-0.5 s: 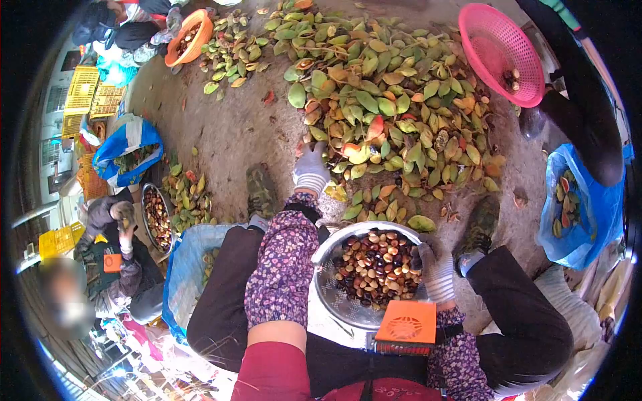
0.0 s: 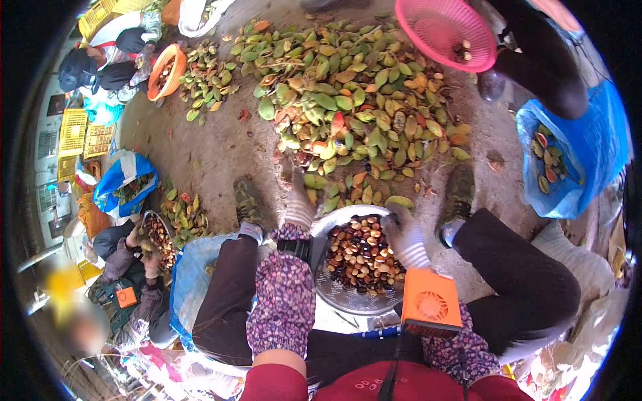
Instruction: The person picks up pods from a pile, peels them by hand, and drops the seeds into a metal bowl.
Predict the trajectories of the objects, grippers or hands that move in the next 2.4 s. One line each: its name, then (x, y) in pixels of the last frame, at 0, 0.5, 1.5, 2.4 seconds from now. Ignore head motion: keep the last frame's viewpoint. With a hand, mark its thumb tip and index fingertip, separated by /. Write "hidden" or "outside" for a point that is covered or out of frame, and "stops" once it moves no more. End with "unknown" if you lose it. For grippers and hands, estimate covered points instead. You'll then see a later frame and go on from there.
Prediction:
green seed pod: (288, 166) (367, 228) (355, 246) (363, 238)
left hand: (295, 168)/(311, 172) (354, 216)/(363, 215) (339, 253)/(348, 237) (367, 241)/(363, 234)
right hand: (386, 220)/(390, 207) (371, 236)/(371, 226) (353, 240)/(348, 232) (362, 249)/(359, 229)

